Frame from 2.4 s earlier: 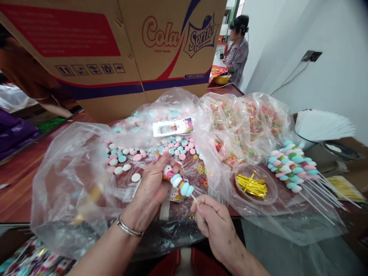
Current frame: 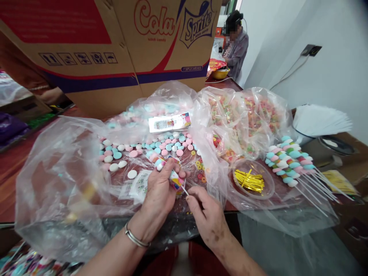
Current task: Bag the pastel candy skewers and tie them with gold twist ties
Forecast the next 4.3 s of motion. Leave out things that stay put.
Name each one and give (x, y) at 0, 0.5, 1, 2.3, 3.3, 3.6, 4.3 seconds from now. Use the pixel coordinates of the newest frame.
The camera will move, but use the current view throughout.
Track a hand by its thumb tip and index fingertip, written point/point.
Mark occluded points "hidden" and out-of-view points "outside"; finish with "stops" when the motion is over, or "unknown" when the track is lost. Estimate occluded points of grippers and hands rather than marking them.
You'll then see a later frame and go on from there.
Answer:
pastel candy skewer: (169, 172) (173, 162) (186, 165) (182, 188) (197, 201) (194, 200) (181, 209)
clear printed candy bag: (168, 172) (172, 161) (185, 163) (183, 188) (196, 203) (193, 203) (178, 210)
gold twist tie: hidden hidden hidden hidden (232, 163) (206, 179) hidden
left hand: (179, 160)/(175, 166) (191, 169)/(196, 179) (200, 184)/(197, 196) (190, 190)/(195, 190) (208, 183)/(202, 186) (207, 180)/(201, 183) (203, 199)/(203, 198)
right hand: (190, 197)/(185, 199) (191, 194)/(183, 197) (187, 183)/(192, 188) (219, 178)/(218, 188) (237, 166)/(235, 173) (209, 180)/(209, 191) (202, 201)/(196, 198)

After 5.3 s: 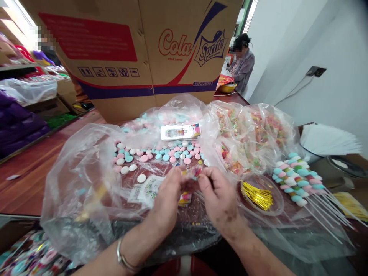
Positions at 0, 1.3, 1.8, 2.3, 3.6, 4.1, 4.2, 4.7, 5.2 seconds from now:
pastel candy skewer: hidden hidden hidden hidden hidden hidden (302, 173) (301, 164) (225, 186)
clear printed candy bag: hidden hidden (173, 182) (181, 177) (198, 195) (192, 194) (191, 194) (186, 194) (180, 190)
right hand: (202, 175)/(199, 181) (180, 211)/(180, 221) (183, 222)/(181, 232) (202, 183)/(198, 172) (221, 183)/(224, 198) (314, 186)/(309, 180) (324, 191)/(321, 189) (328, 195)/(321, 187) (265, 198)/(255, 192)

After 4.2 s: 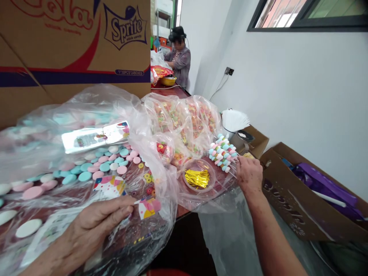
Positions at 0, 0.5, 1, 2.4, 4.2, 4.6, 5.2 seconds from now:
pastel candy skewer: (225, 152) (220, 146) (160, 192) (143, 214) (105, 235) (101, 230) (85, 270)
clear printed candy bag: (117, 222) (110, 225) (99, 224) hidden (102, 236) (93, 233) (83, 273)
right hand: (236, 161)/(236, 160) (236, 165)/(233, 160) (196, 188)/(186, 186) (180, 194)/(174, 195) (144, 214)/(151, 215) (140, 213)/(148, 214) (138, 202)/(131, 206)

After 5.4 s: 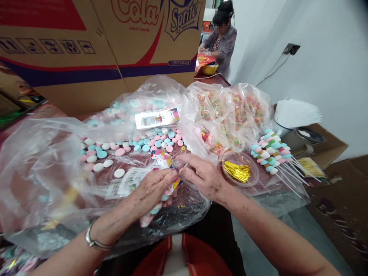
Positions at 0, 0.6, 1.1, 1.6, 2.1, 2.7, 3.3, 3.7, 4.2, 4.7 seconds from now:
pastel candy skewer: (158, 204) (155, 213) (155, 210) (159, 197) (163, 186) (167, 196) (178, 201) (177, 196) (162, 209) hidden
clear printed candy bag: (157, 205) (154, 215) (154, 212) (159, 198) (163, 187) (166, 197) (178, 203) (177, 198) (160, 210) hidden
gold twist tie: hidden hidden hidden hidden hidden (238, 162) (216, 159) (188, 173) hidden hidden
left hand: (180, 172)/(175, 188) (180, 189)/(176, 193) (180, 186)/(175, 201) (188, 199)/(184, 203) (177, 182)/(172, 192) (183, 182)/(176, 192) (193, 186)/(187, 191) (189, 175)/(185, 174) (182, 209)/(190, 208) (182, 173)/(189, 173)
right hand: (181, 173)/(177, 165) (176, 192)/(174, 177) (186, 179)/(181, 185) (184, 194)/(190, 198) (242, 166)/(237, 166) (241, 162)/(239, 165) (225, 163)/(219, 166) (192, 176)/(192, 186) (190, 205)/(186, 204) (193, 164)/(190, 170)

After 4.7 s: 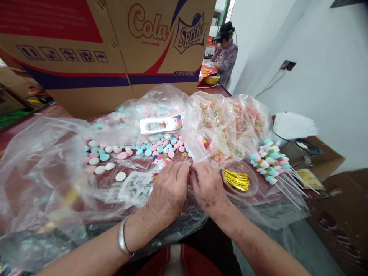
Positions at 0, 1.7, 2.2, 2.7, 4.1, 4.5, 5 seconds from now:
pastel candy skewer: hidden hidden hidden hidden (276, 154) (223, 174) (212, 181)
clear printed candy bag: hidden (154, 161) (159, 169) (168, 179) hidden (174, 189) (172, 187)
right hand: (194, 171)/(191, 177) (158, 162)/(153, 153) (172, 166)/(175, 172) (185, 174)/(198, 186) (291, 175)/(284, 176) (259, 180)/(250, 176) (249, 184)/(240, 181)

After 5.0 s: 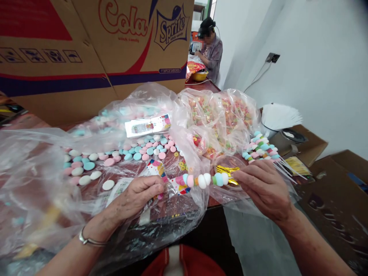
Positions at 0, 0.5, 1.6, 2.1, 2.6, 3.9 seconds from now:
pastel candy skewer: (203, 180) (189, 193) (160, 227) (164, 212) (153, 232) (165, 203)
clear printed candy bag: (163, 191) (165, 204) (158, 231) (162, 216) (151, 236) (165, 204)
left hand: (165, 187)/(160, 202) (168, 197)/(164, 209) (180, 184)/(182, 203) (175, 188)/(173, 194) (175, 201)/(180, 221) (183, 194)/(178, 202)
right hand: (239, 180)/(230, 178) (222, 183)/(215, 184) (182, 190)/(171, 177) (173, 190)/(177, 192) (180, 196)/(176, 205) (227, 172)/(230, 176)

